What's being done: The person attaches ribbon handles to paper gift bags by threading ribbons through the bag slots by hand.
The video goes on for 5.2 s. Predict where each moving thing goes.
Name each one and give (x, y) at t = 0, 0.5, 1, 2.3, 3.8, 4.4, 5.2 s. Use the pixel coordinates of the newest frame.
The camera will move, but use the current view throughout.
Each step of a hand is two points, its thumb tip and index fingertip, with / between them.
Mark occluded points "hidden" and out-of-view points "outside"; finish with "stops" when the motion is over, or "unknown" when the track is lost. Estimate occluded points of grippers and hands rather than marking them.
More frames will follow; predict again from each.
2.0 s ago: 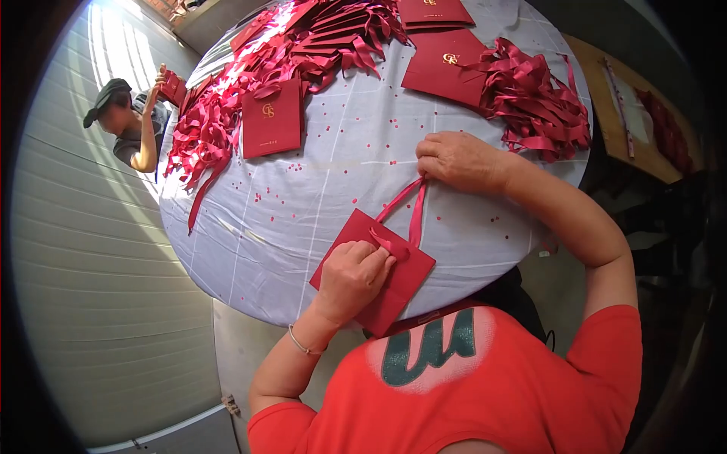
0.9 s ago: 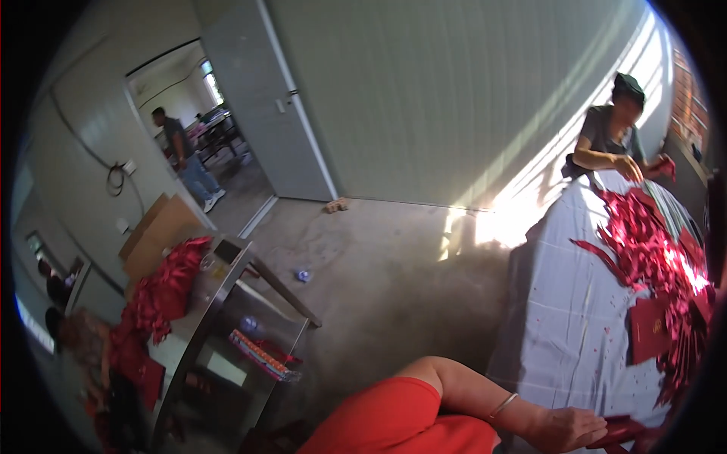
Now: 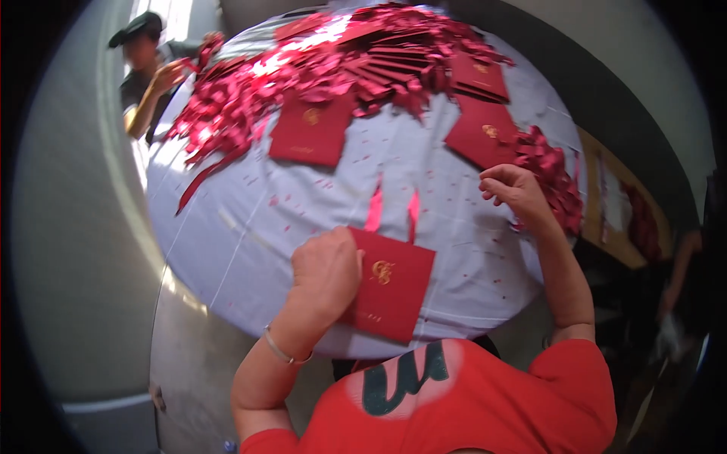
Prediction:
red paper gift bag: (381, 284) (379, 291) (397, 271) (382, 293) (391, 298) stops
red satin ribbon: (376, 209) (376, 205) hidden (370, 205) (366, 219) (368, 215) (366, 221)
red satin ribbon: hidden (517, 183) (468, 185) (463, 198) (470, 205) (469, 196) (468, 220)
left hand: (361, 253)/(343, 246) (392, 251)/(382, 250) (384, 241)/(385, 233) (394, 243)/(386, 237) (398, 263)/(392, 258) (396, 257)/(392, 251) (394, 268)/(397, 269)
right hand: (485, 181)/(481, 177) (500, 148)/(502, 137) (387, 215)/(393, 211) (397, 232)/(397, 224) (408, 255)/(408, 247) (428, 251)/(426, 242) (429, 268)/(428, 260)

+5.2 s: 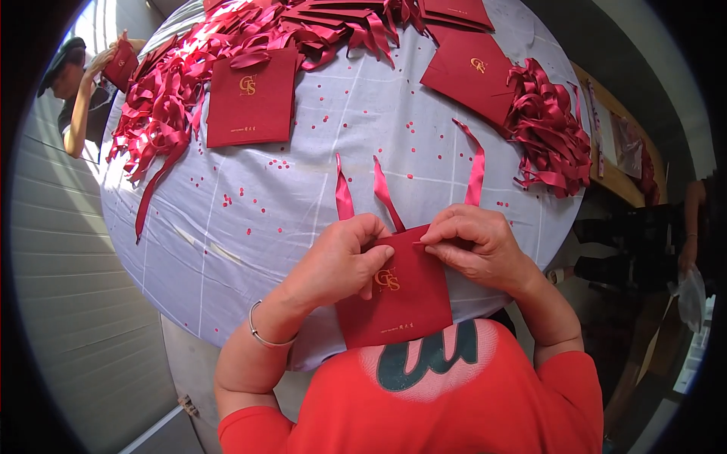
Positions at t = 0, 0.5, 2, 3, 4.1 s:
red satin ribbon: (344, 196) (346, 199) (356, 207) (356, 206) (352, 201)
red satin ribbon: (475, 182) (474, 183) (458, 266) (438, 237) (459, 204)
left hand: (388, 250)/(392, 249) (397, 248)/(399, 247) (417, 263)/(399, 253) (413, 260)/(404, 248) (403, 250)/(397, 249)
right hand: (432, 247)/(430, 238) (424, 253)/(424, 245) (411, 245)/(422, 242) (393, 153)/(395, 153) (506, 146)/(493, 149)

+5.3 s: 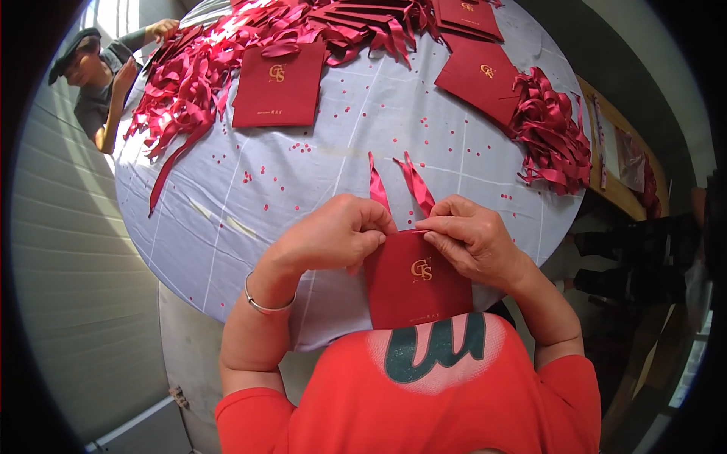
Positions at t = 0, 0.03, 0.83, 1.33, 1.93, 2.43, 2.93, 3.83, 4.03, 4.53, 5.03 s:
red paper gift bag: (418, 278) (417, 279) (412, 278) (410, 280) (417, 286) (427, 277) (429, 277) (440, 280) (439, 281) (436, 277) (421, 273)
red satin ribbon: (423, 195) (422, 195) (442, 220) (441, 220) (421, 193) (418, 234) (434, 236) (442, 269) (445, 294) (406, 245) (413, 237)
left hand: (381, 235)/(391, 237) (380, 235)/(390, 238) (386, 239)/(390, 244) (389, 238)/(392, 244) (385, 239)/(389, 245) (388, 246)/(395, 245) (384, 248)/(400, 244) (386, 260)/(398, 258) (384, 264)/(394, 263) (386, 259)/(384, 244) (373, 220)/(356, 228)
right hand: (430, 236)/(423, 224) (429, 236)/(422, 223) (413, 257)/(413, 248) (409, 253)/(411, 248) (410, 248)/(404, 226) (426, 230)/(399, 197) (411, 218)/(404, 215) (394, 251)/(378, 239) (391, 257)/(374, 242) (398, 156)/(394, 142) (447, 235)/(448, 223)

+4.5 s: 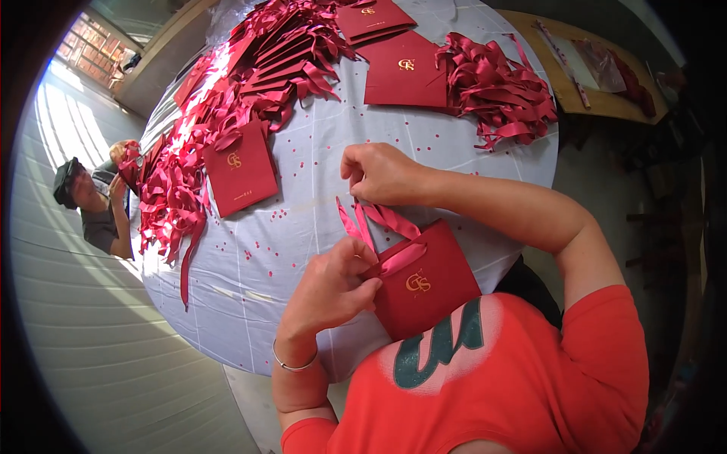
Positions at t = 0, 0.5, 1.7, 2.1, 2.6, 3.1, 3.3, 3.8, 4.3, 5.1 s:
red paper gift bag: (421, 281) (413, 281) (238, 175) (244, 183) stops
red paper gift bag: (406, 74) (406, 74) (400, 76) (368, 175) (381, 261) (391, 278) (392, 278) (390, 280) (388, 279) (396, 284)
red satin ribbon: (401, 258) (395, 252) (229, 147) (230, 156) stops
red satin ribbon: hidden hidden hidden hidden hidden hidden (480, 119) (480, 113) (571, 58) (433, 203)
left hand: (376, 280)/(370, 269) (356, 251)/(348, 261) (256, 207)/(246, 205) (275, 212)/(241, 197) (355, 234)/(352, 224) (373, 238)/(361, 236) (373, 239)/(361, 238) (374, 242)/(360, 242) (365, 237)/(352, 235) (384, 248)/(381, 245)
right hand: (359, 185)/(351, 174) (426, 236)/(428, 224) (413, 114)/(409, 74) (412, 218)/(384, 176) (421, 294)/(389, 267) (455, 157)/(450, 138) (475, 112)/(473, 107) (446, 114)/(445, 107) unknown

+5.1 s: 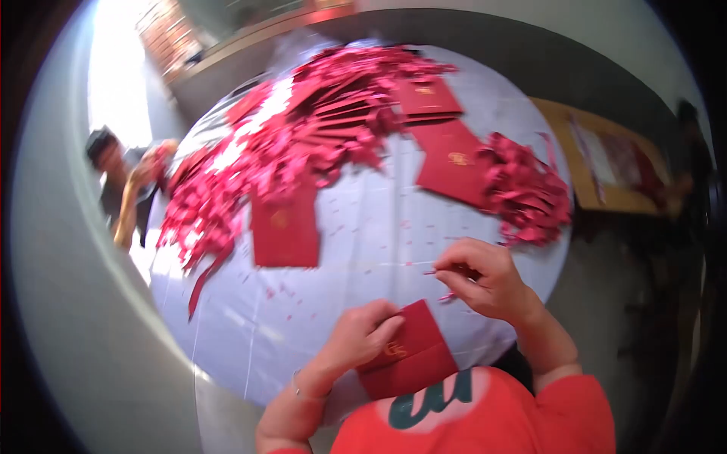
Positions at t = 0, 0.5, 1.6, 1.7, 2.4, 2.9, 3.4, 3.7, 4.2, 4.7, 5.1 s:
red satin ribbon: (452, 291) (447, 261) (440, 265) (439, 264) (438, 267) (429, 321) (443, 319) (420, 306) (423, 292) (470, 315) (481, 319)
right hand: (441, 273)/(442, 266) (418, 294)/(415, 294) (419, 319)/(420, 312) (420, 319)/(418, 315) (412, 321)/(411, 316) (409, 297)/(408, 297) (407, 324)/(395, 316) (397, 281)/(394, 266) (446, 273)/(441, 260) (513, 318)/(501, 310) (526, 329)/(497, 312)

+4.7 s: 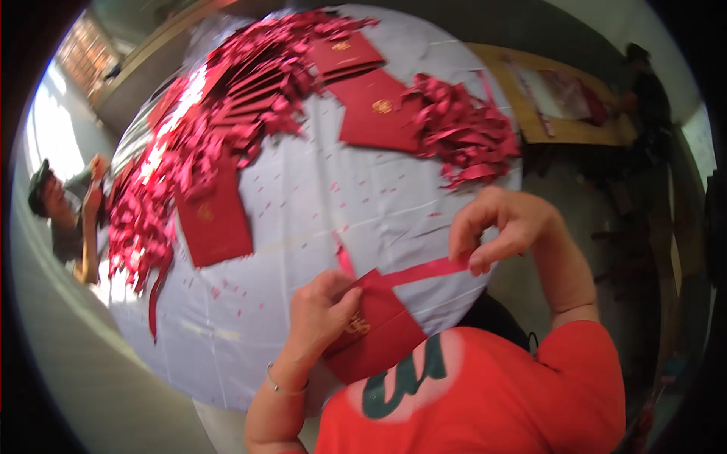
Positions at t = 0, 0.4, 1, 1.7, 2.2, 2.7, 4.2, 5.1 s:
red paper gift bag: (368, 329) (359, 332) (362, 332) (365, 322) (365, 318) (377, 323) (372, 310) (377, 305)
red satin ribbon: (423, 271) (430, 277) (362, 278) (341, 248) (351, 243) (355, 255) (414, 257) (412, 256)
left hand: (356, 290)/(348, 283) (344, 290)/(343, 280) (337, 281)/(338, 278) (329, 293)/(328, 285) (317, 299)/(317, 294) (329, 300)/(333, 300) (325, 289)/(329, 291) (327, 289)/(330, 292)
right hand: (474, 266)/(457, 260) (489, 279)/(448, 266) (355, 287)/(348, 281) (350, 283)/(352, 276) (361, 279)/(363, 272) (369, 278)/(367, 272) (412, 295)/(414, 287) (412, 286)/(412, 276)

